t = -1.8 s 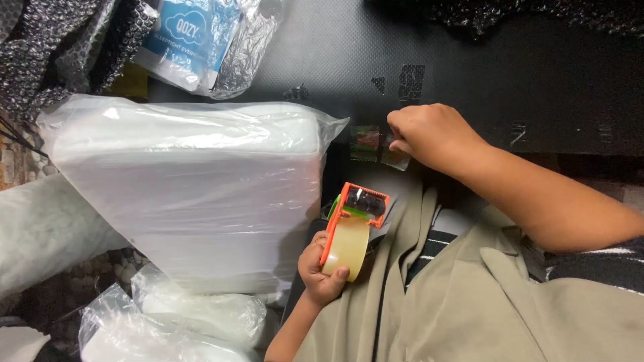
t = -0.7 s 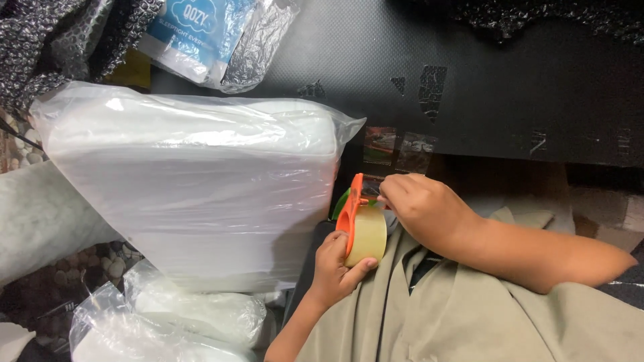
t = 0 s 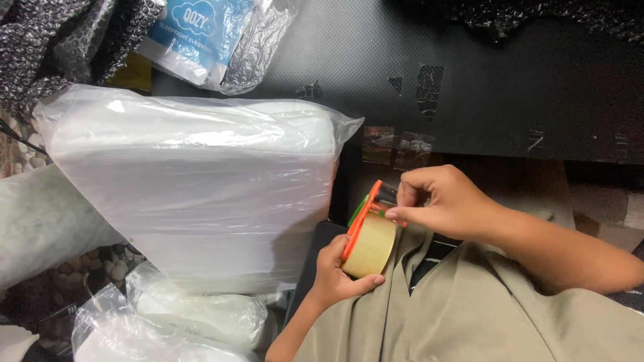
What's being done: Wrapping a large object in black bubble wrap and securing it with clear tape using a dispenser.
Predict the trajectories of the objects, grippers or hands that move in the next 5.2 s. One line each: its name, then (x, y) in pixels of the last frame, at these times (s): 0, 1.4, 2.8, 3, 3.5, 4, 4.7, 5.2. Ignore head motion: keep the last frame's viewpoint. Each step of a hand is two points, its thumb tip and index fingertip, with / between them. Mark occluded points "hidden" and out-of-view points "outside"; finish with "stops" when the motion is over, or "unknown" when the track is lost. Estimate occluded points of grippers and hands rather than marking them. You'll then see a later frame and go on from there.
orange and green tape dispenser: (370, 233) (381, 247) (369, 224) (370, 224) (386, 223) (418, 227) (436, 221) (423, 220)
left hand: (383, 278)/(354, 257) (376, 296)/(342, 281) (382, 268)/(364, 242) (383, 268)/(366, 252) (399, 261)/(378, 251) (436, 270)/(407, 268) (443, 259)/(411, 253) (424, 250)/(398, 242)
right hand: (387, 215)/(410, 217) (396, 199)/(425, 204) (388, 203)/(397, 182) (389, 202)/(400, 187) (414, 200)/(423, 201) (477, 215)/(488, 214) (507, 204)/(527, 206) (485, 178)/(495, 187)

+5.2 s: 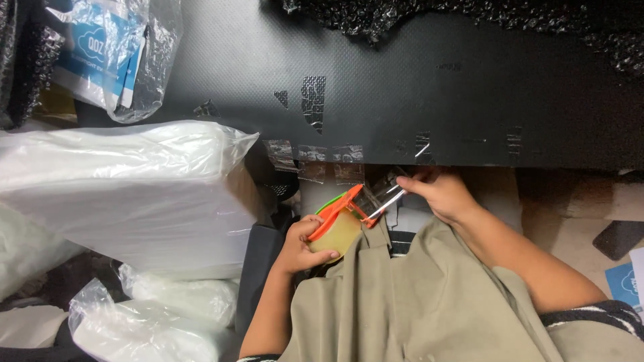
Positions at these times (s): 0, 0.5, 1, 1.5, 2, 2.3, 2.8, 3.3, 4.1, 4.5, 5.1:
left hand: (336, 253)/(316, 245) (337, 243)/(323, 240) (338, 244)/(321, 240) (335, 247)/(324, 243) (338, 248)/(328, 244) (337, 249)/(326, 245) (338, 251)/(324, 241) (337, 249)/(323, 240) (343, 244)/(329, 240) (343, 243)/(327, 241) (342, 254)/(324, 253)
right hand: (399, 180)/(410, 188) (394, 177)/(410, 186) (393, 173)/(399, 177) (390, 175)/(391, 177) (388, 180)/(389, 189) (392, 190)/(392, 191) (390, 172)/(394, 186) (374, 171)/(378, 181) (380, 185)/(389, 194) (385, 167)/(389, 174) (377, 166)/(385, 178)

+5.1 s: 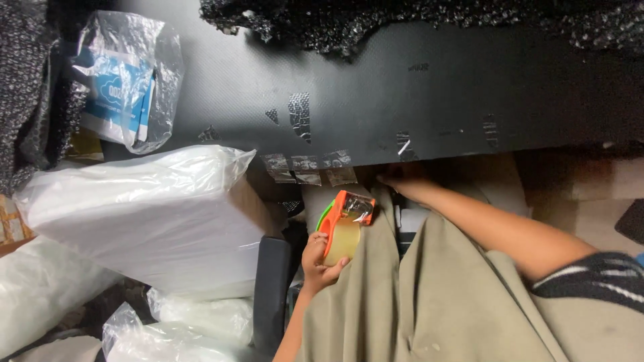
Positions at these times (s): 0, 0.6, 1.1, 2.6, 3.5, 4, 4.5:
orange and green tape dispenser: (344, 226) (289, 251) (341, 229) (377, 235) (372, 242) (368, 242) (389, 231)
strip of clear tape: (376, 183) (375, 166) (380, 163) stops
strip of clear tape: hidden hidden hidden hidden (418, 219) (422, 175) (430, 163)
left hand: (348, 258)/(331, 258) (274, 294)/(270, 257) (334, 283)/(334, 236) (374, 277)/(349, 261) (364, 284)/(344, 268) (348, 286)/(347, 260) (378, 285)/(377, 252)
right hand: (375, 171)/(385, 182) (374, 160)/(379, 157) (395, 141)/(431, 71) (490, 194)/(507, 193) (421, 205)/(434, 209) (425, 167)/(438, 157) (436, 164)/(443, 141)

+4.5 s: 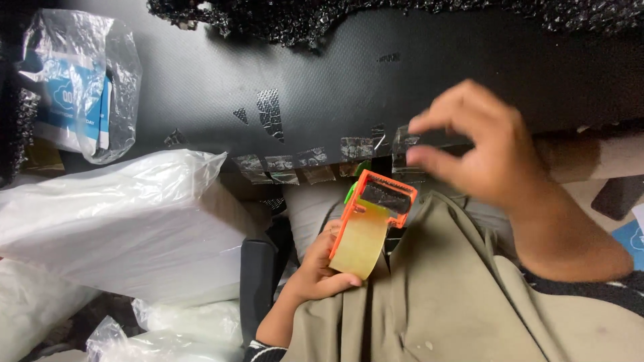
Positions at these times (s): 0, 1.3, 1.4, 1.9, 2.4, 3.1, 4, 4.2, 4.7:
orange and green tape dispenser: (368, 225) (373, 233) (370, 237) (367, 242) (377, 244) (323, 246) (160, 74) (151, 78) (154, 80)
large black bubble-wrapped package: (332, 10) (332, 10) (332, 10) (332, 10) (332, 10) (332, 10) (332, 10) (332, 10) outside
strip of clear tape: hidden hidden hidden hidden hidden (446, 191) (453, 150) stops
left hand: (359, 282)/(357, 247) (372, 289)/(339, 264) (363, 287)/(331, 265) (359, 286)/(336, 266) (372, 286)/(339, 273) (317, 313)/(316, 253) (207, 82)/(139, 72) (213, 57)/(156, 30) outside
right hand: (408, 155)/(415, 130) (430, 222)/(453, 226) (458, 208)/(492, 212) (422, 185)/(436, 188) (413, 213)/(433, 214) (462, 196)/(477, 185) (462, 101)/(487, 81) (457, 33)/(457, 3) outside

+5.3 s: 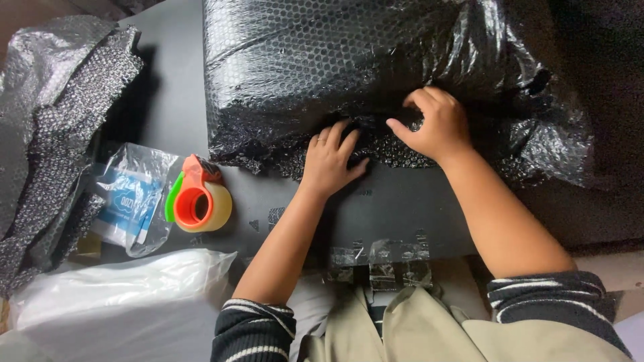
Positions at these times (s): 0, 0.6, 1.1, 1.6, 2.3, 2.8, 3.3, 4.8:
large black bubble-wrapped package: (377, 70) (376, 63) (373, 47) (386, 56) (385, 60) (379, 64) (369, 70) (380, 61)
strip of clear tape: (256, 269) (256, 269) (256, 269) (256, 269) (256, 269) (256, 269) (256, 269) (399, 236)
left hand: (365, 160)/(356, 131) (362, 140)/(361, 142) (362, 140)/(364, 120) (375, 132)/(375, 129) (376, 118)/(370, 120) (373, 118)/(367, 117) (251, 300)/(251, 294) (396, 237)/(376, 220)
right hand: (390, 122)/(407, 106) (385, 177)/(399, 110) (417, 126)/(408, 121) (426, 121)/(415, 124) (402, 126)/(393, 113) (405, 111)/(389, 103) (409, 114)/(382, 101) (424, 119)/(425, 77)

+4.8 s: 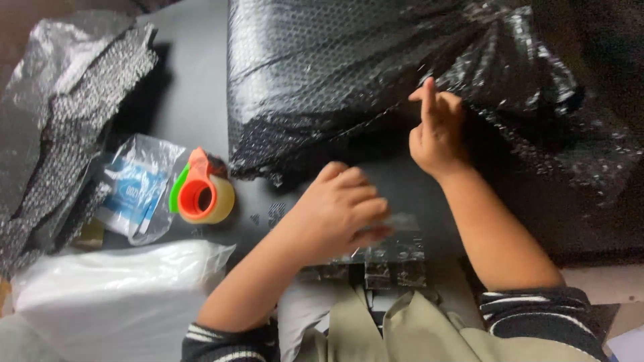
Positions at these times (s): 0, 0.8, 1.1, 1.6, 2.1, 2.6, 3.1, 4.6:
large black bubble-wrapped package: (387, 62) (407, 55) (404, 55) (403, 53) (402, 61) (390, 66) (392, 57) (377, 57)
strip of clear tape: (397, 226) (400, 93) (397, 98) (398, 102) (421, 101) stops
left hand: (396, 232)/(377, 214) (384, 112)/(386, 81) (338, 78)/(300, 29) (293, 83)/(255, 67) (250, 171)/(242, 160) (291, 202)/(288, 188) (309, 198)/(310, 181) (290, 149)/(291, 145)
right hand: (428, 122)/(430, 80) (404, 121)/(400, 94) (406, 112)/(394, 92) (386, 120)/(387, 93) (358, 186)/(342, 184) (331, 179)/(318, 173) (341, 176)/(337, 175) (324, 174)/(331, 180)

